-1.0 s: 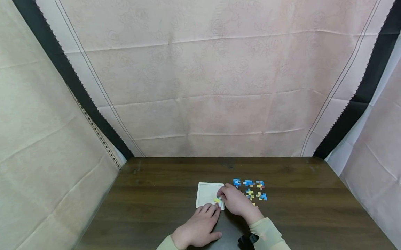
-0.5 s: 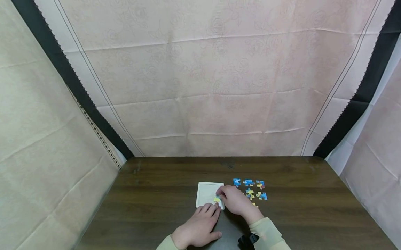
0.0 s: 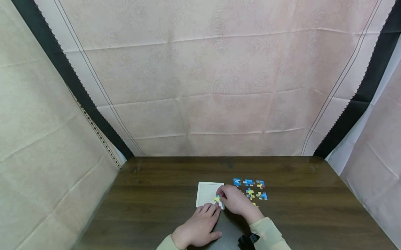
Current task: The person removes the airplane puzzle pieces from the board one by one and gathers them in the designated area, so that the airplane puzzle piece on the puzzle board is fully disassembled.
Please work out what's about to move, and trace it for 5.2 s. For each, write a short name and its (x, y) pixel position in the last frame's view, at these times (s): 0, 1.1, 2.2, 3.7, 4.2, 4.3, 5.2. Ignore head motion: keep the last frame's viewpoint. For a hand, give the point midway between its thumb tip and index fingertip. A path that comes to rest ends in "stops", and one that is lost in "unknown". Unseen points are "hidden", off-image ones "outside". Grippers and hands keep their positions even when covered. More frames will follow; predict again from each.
yellow and white corner puzzle piece: (219, 201) (221, 195) (250, 193) (265, 209) (265, 209) (265, 209) hidden
right hand: (217, 197) (220, 193) (249, 190) (265, 208) stops

